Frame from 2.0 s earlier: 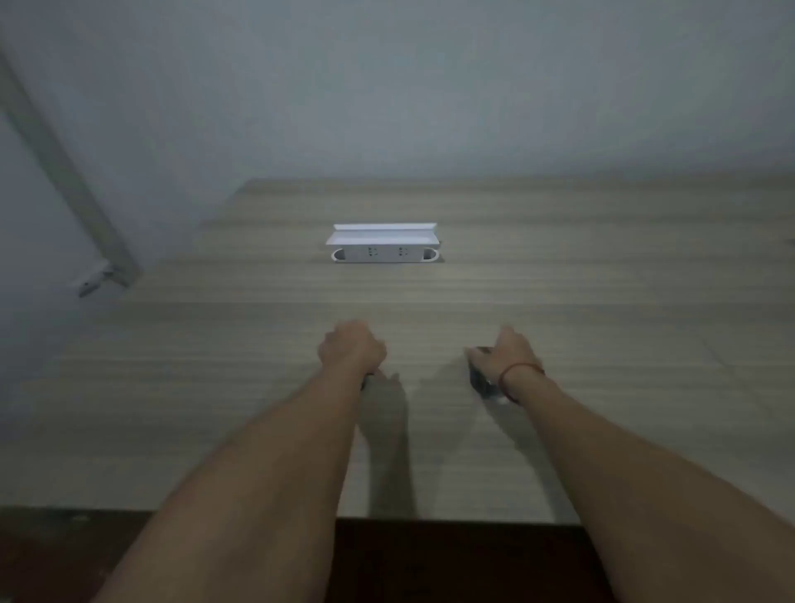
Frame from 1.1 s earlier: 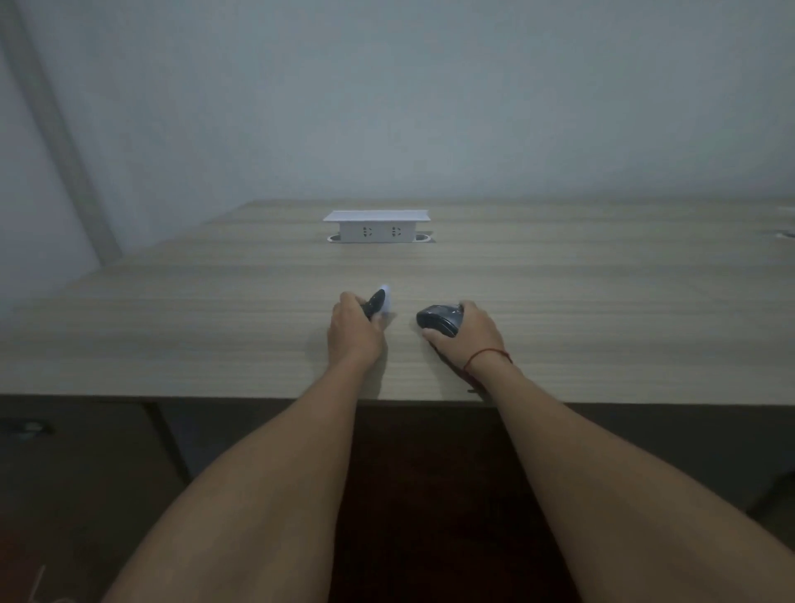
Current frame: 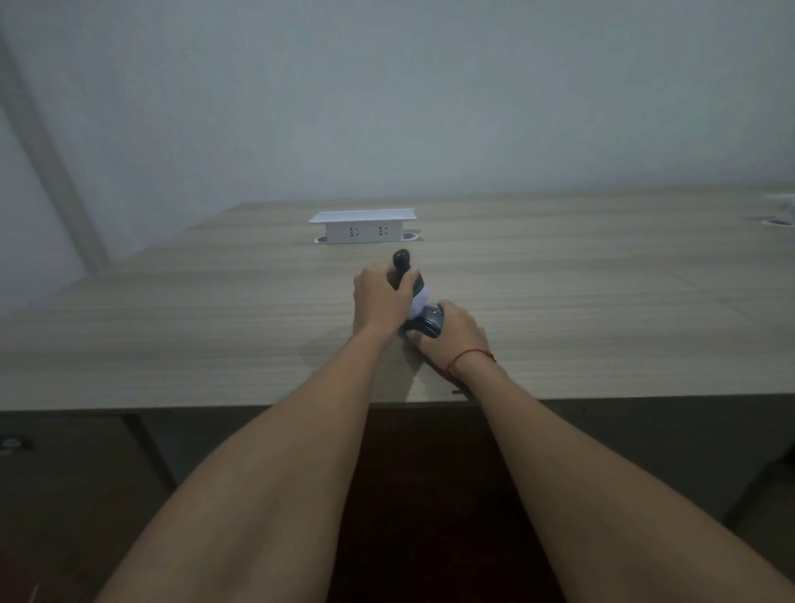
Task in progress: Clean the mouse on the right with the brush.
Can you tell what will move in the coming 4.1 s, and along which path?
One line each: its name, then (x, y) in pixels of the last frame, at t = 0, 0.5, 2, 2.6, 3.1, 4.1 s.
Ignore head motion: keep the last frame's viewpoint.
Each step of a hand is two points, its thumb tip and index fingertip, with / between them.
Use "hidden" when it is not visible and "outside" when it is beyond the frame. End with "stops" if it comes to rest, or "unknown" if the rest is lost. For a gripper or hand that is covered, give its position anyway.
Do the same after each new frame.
black brush with white bristles: (409, 280) (388, 275) (386, 288) (398, 282) (392, 272) (399, 283)
left hand: (413, 269)/(406, 277) (387, 262)/(388, 279) (392, 273)/(385, 286) (401, 266)/(395, 274) (396, 258)/(389, 268) (403, 272)/(389, 273)
right hand: (408, 334)/(425, 321) (402, 338)/(434, 303) (419, 338)/(430, 303) (400, 325)/(453, 297) (398, 335)/(439, 314) (401, 337)/(431, 304)

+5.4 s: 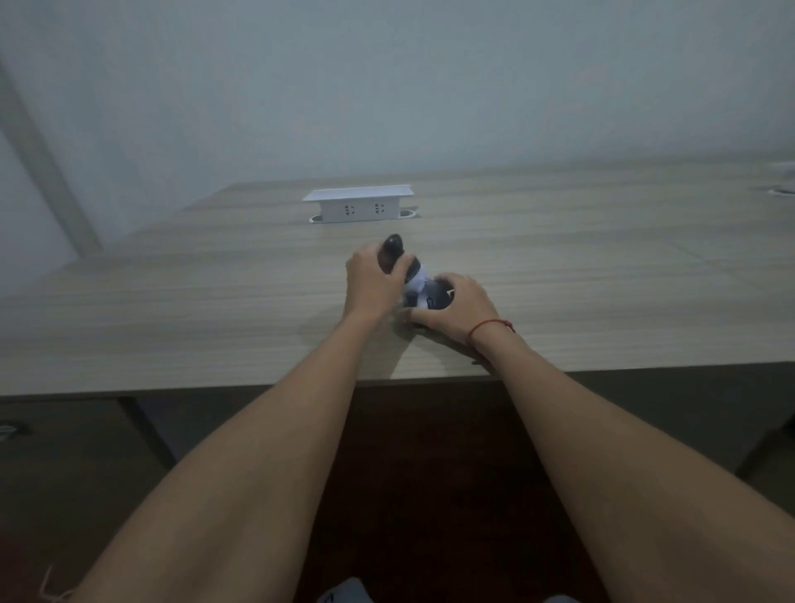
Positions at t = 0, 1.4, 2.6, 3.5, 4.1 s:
black brush with white bristles: (404, 262) (400, 262) (384, 278) (381, 262) (389, 266)
left hand: (404, 247)/(393, 252) (407, 253)/(395, 256) (390, 268)/(378, 274) (388, 254)/(379, 259) (394, 256)/(386, 262)
right hand: (398, 312)/(427, 292) (412, 310)/(441, 269) (412, 313)/(438, 272) (428, 314)/(434, 274) (405, 299)/(434, 272)

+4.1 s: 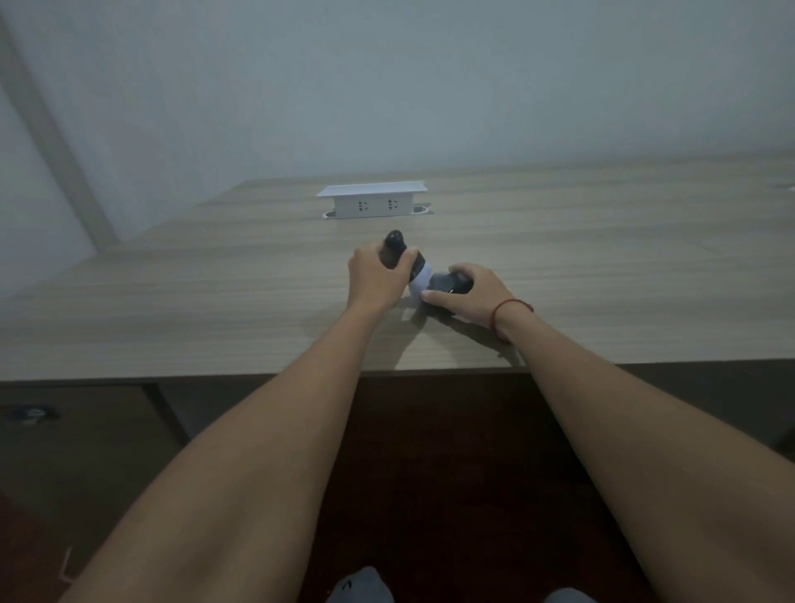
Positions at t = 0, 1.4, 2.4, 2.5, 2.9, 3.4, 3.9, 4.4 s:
black brush with white bristles: (406, 260) (418, 263) (415, 260) (417, 259) (416, 259) (438, 242) (410, 266) (402, 292)
left hand: (412, 250)/(403, 255) (427, 254)/(418, 264) (426, 256)/(415, 261) (426, 251)/(413, 259) (425, 250)/(417, 260) (447, 238)/(435, 245) (422, 259)/(411, 262) (408, 284)/(399, 286)
right hand: (422, 292)/(450, 267) (424, 307)/(453, 267) (423, 305)/(454, 257) (424, 303)/(454, 257) (424, 305)/(451, 260) (424, 304)/(459, 259) (423, 304)/(448, 263) (436, 282)/(439, 274)

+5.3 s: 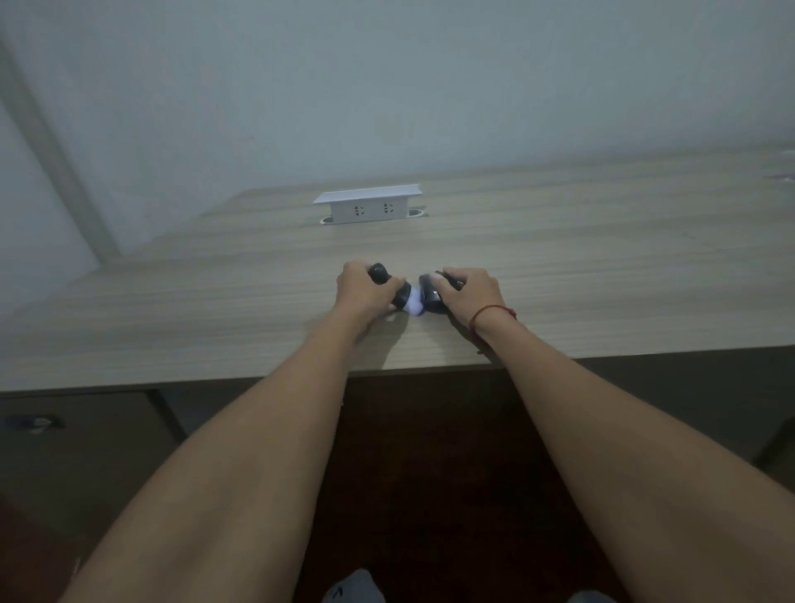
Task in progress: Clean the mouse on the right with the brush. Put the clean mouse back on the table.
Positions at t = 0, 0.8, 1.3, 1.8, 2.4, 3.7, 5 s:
black brush with white bristles: (396, 290) (411, 273) (412, 254) (425, 272) (404, 251) (390, 293) (399, 271)
black computer mouse: (439, 292) (441, 294) (439, 293) (437, 296) (434, 289) (433, 287) (446, 266)
left hand: (408, 278)/(394, 284) (416, 261)/(407, 268) (417, 249)/(405, 257) (430, 265)/(415, 268) (409, 238)/(394, 249) (389, 267)/(366, 293) (419, 272)/(383, 246)
right hand: (433, 275)/(440, 271) (456, 268)/(446, 285) (473, 255)/(455, 278) (474, 250)/(458, 276) (418, 296)/(451, 262) (417, 292)/(449, 256) (431, 272)/(455, 252)

